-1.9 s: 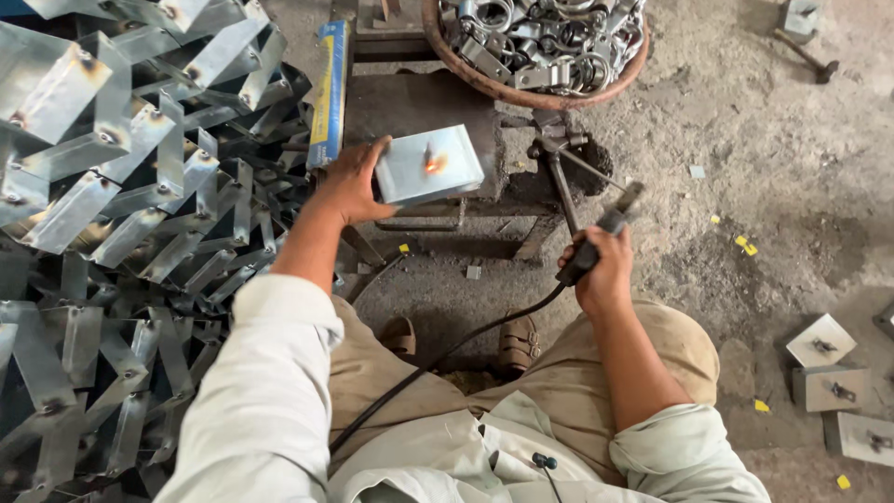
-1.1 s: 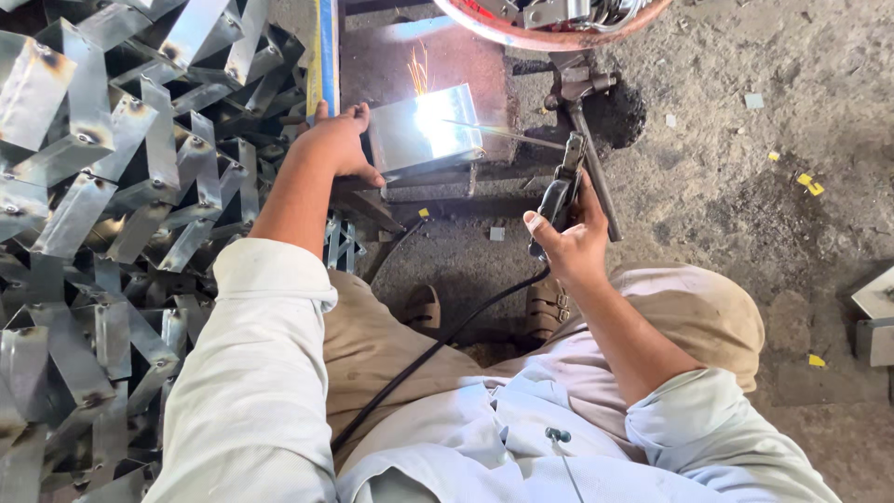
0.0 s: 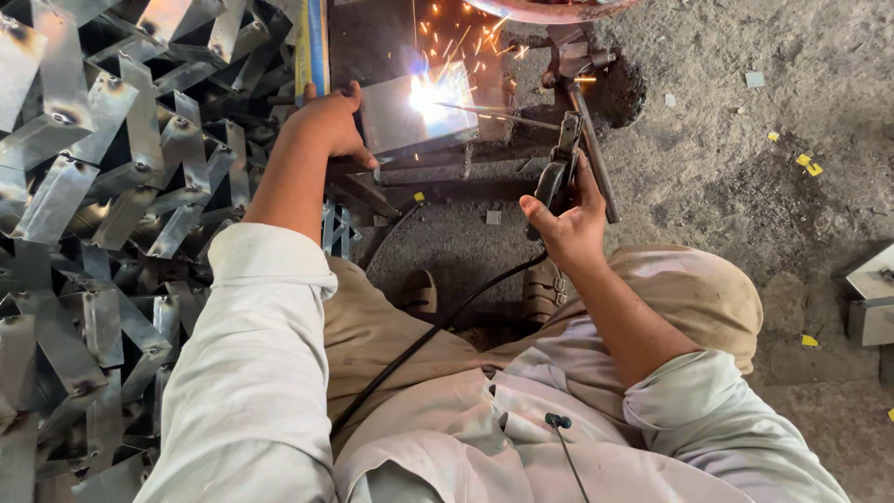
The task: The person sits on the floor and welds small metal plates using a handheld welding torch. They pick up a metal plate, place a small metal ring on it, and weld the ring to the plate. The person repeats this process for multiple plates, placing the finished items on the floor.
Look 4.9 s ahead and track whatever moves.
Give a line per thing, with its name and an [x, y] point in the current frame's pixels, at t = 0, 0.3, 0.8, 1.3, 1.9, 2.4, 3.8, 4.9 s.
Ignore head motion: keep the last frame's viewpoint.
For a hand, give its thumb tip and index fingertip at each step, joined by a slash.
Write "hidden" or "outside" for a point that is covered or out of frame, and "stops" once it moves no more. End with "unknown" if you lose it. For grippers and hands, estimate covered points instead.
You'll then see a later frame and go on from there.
black welding electrode holder: [555, 176] [552, 174] [530, 195] [297, 321] [222, 324] [187, 331] [187, 322] [719, 282]
left hand: [371, 169]/[350, 76] [372, 168]/[349, 76] [381, 166]/[350, 69] [488, 257]/[482, 242] [492, 253]/[486, 244] [494, 254]/[485, 245] [491, 252]/[488, 243] [398, 162]/[348, 103]
right hand: [525, 199]/[560, 150] [525, 199]/[555, 155] [561, 181]/[593, 145] [456, 275]/[460, 236] [418, 277]/[399, 241] [406, 278]/[389, 241] [413, 269]/[394, 231] [891, 226]/[820, 215]

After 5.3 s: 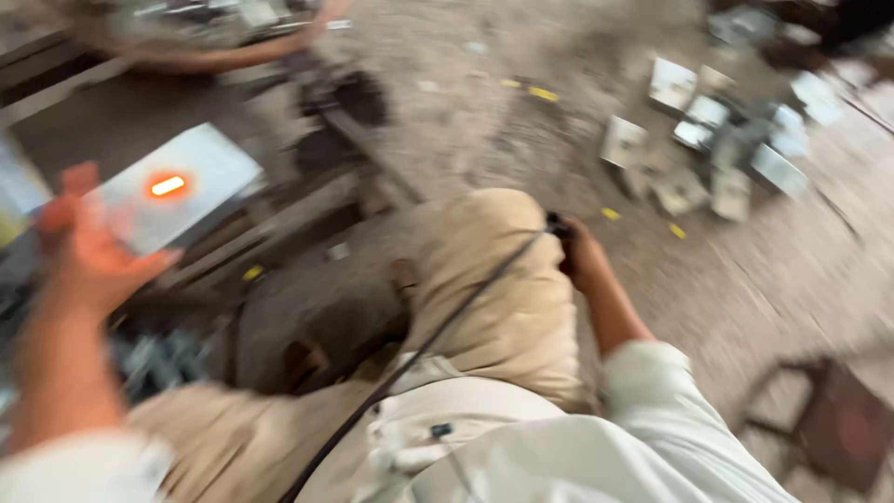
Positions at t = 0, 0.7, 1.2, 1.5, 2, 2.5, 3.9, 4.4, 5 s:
shallow rectangular steel box: [175, 189] [711, 117] [623, 55] stops
shallow rectangular steel box: hidden hidden hidden hidden outside outside [192, 262] stops
metal ring with hasp tab: hidden hidden hidden hidden hidden hidden hidden [158, 79] [83, 254]
steel ball-peen hammer: [360, 140] [360, 140] [360, 140] [360, 140] [360, 140] [360, 140] [360, 140] [360, 140] [312, 132]
left hand: [166, 265]/[112, 176] [561, 199]/[542, 111] [199, 339]/[164, 327] [151, 422]/[108, 400] outside outside [200, 0]/[133, 1] [136, 66]/[167, 81] [123, 199]/[128, 199]
right hand: [565, 217]/[560, 234] [575, 235]/[576, 250] [509, 167]/[511, 177] [366, 169]/[373, 170] [350, 209]/[352, 196] [344, 224]/[344, 213] [294, 248]/[288, 232] [293, 199]/[307, 135] [356, 177]/[348, 139]

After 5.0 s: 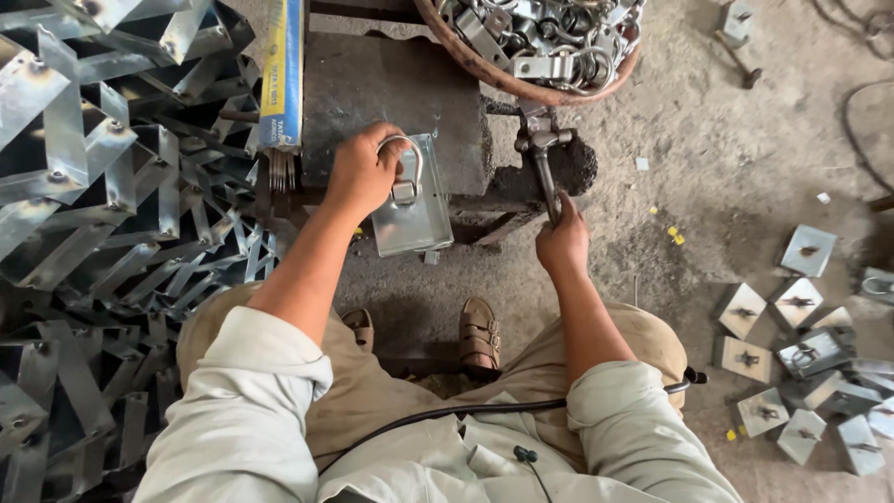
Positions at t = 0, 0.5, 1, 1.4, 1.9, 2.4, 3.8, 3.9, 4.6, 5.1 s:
shallow rectangular steel box: [409, 198] [414, 197] [427, 207] [425, 195] [431, 188] [434, 194] [392, 157] stops
metal ring with hasp tab: [402, 173] [405, 173] [418, 183] [411, 172] [411, 171] [417, 183] [396, 192] stops
steel ball-peen hammer: [545, 170] [550, 178] [610, 183] [707, 190] [487, 222] [515, 203] [545, 207] stops
left hand: [407, 140]/[406, 141] [418, 140]/[414, 137] [425, 145]/[423, 141] [419, 142]/[420, 127] [413, 140]/[408, 132] [413, 148]/[407, 138] [608, 437]/[611, 420] [619, 435]/[625, 417] outside outside
right hand: [546, 224]/[562, 191] [550, 233]/[562, 213] [513, 285]/[519, 263] [622, 297]/[623, 264] [498, 270]/[504, 245] [522, 247]/[534, 229] [587, 190]/[591, 181] [571, 202]/[579, 189] [679, 192]/[674, 193] [683, 221]/[678, 217]

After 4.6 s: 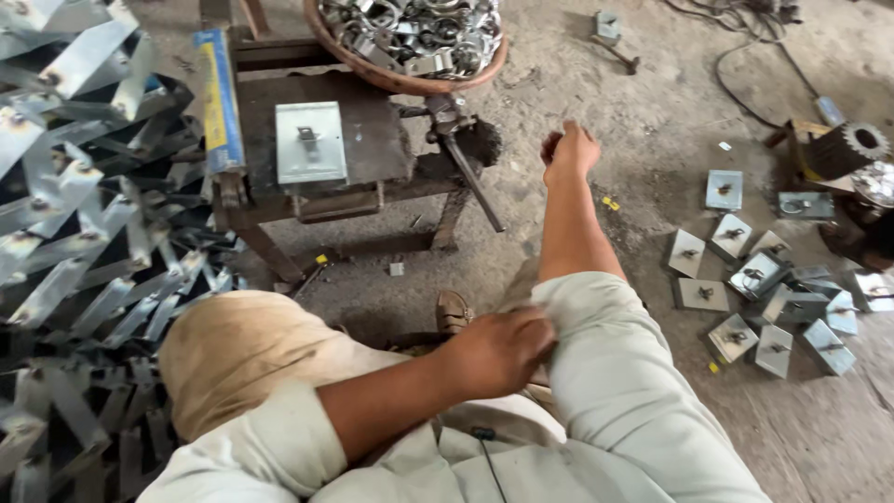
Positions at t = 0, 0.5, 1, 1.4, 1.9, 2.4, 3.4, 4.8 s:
black welding electrode holder: [627, 274] [627, 274] [627, 274] [614, 276] [574, 104] [441, 148] [422, 155] [416, 158]
metal ring with hasp tab: [307, 136] [307, 136] [307, 136] [317, 128] [312, 118] [312, 112] [323, 106] [321, 110]
left hand: [544, 351]/[549, 337] [558, 373]/[562, 358] [336, 159]/[320, 139] [326, 134]/[319, 131] [315, 132]/[314, 125] [311, 129]/[308, 126] [314, 126]/[311, 121] [311, 133]/[310, 126]
right hand: [560, 121]/[558, 124] [566, 137]/[562, 136] [650, 262]/[662, 277] [612, 279]/[599, 282] [599, 139]/[604, 132] [437, 183]/[455, 173] [402, 193]/[421, 173] [398, 195]/[419, 179]

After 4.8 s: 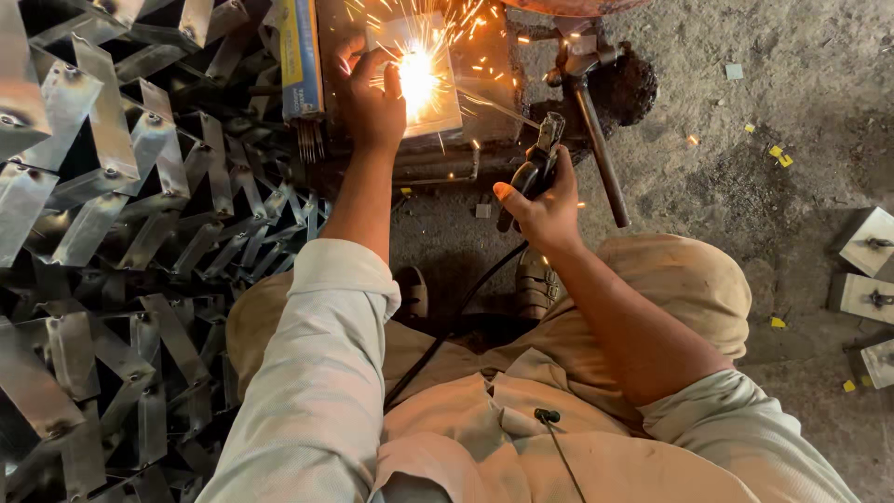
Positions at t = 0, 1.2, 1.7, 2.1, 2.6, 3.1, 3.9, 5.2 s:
black welding electrode holder: [532, 170] [536, 170] [531, 170] [539, 169] [534, 167] [528, 167] [544, 156] [549, 157]
left hand: [394, 66]/[392, 58] [398, 60]/[395, 60] [395, 61]/[391, 56] [397, 59]/[392, 56] [400, 61]/[394, 57] [396, 63]/[391, 54] [394, 54]/[387, 51] [386, 59]/[371, 51]
right hand: [497, 184]/[529, 160] [501, 186]/[530, 156] [497, 186]/[527, 159] [503, 181]/[536, 156] [498, 184]/[530, 154] [495, 185]/[526, 158] [506, 169]/[543, 143] [506, 170]/[540, 142]

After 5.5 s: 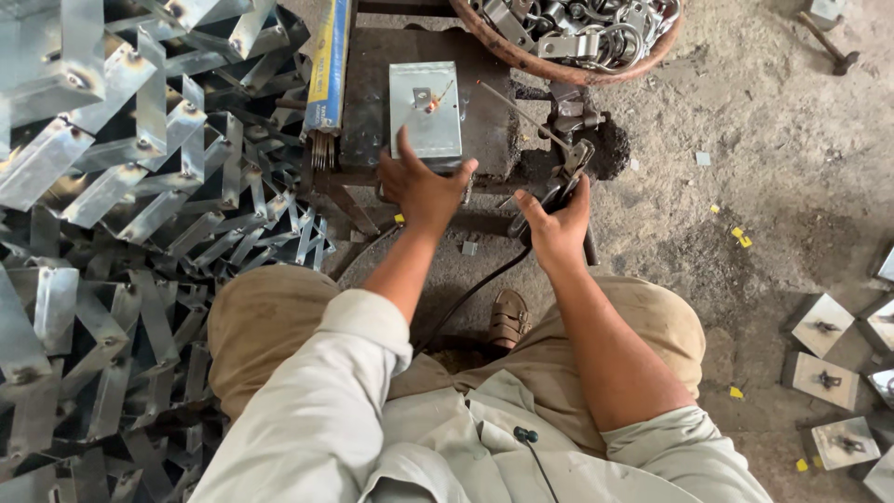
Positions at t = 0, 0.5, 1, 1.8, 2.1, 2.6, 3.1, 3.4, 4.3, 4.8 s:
black welding electrode holder: [556, 194] [587, 195] [600, 198] [543, 176] [539, 172] [547, 168] [550, 167] [548, 166] [525, 191] [466, 235]
left hand: [464, 160]/[398, 125] [360, 152]/[412, 144] [378, 135]/[409, 134] [382, 178]/[365, 90] [386, 173]/[366, 87] [384, 165]/[366, 83] [388, 165]/[369, 81] [386, 165]/[368, 83] [473, 258]/[464, 214] [485, 289]/[488, 259]
right hand: [520, 193]/[552, 176] [559, 192]/[591, 176] [574, 193]/[613, 173] [511, 190]/[547, 160] [514, 183]/[540, 154] [527, 179]/[541, 157] [525, 179]/[542, 156] [525, 179]/[540, 158] [513, 204]/[538, 163] [441, 249]/[437, 219]

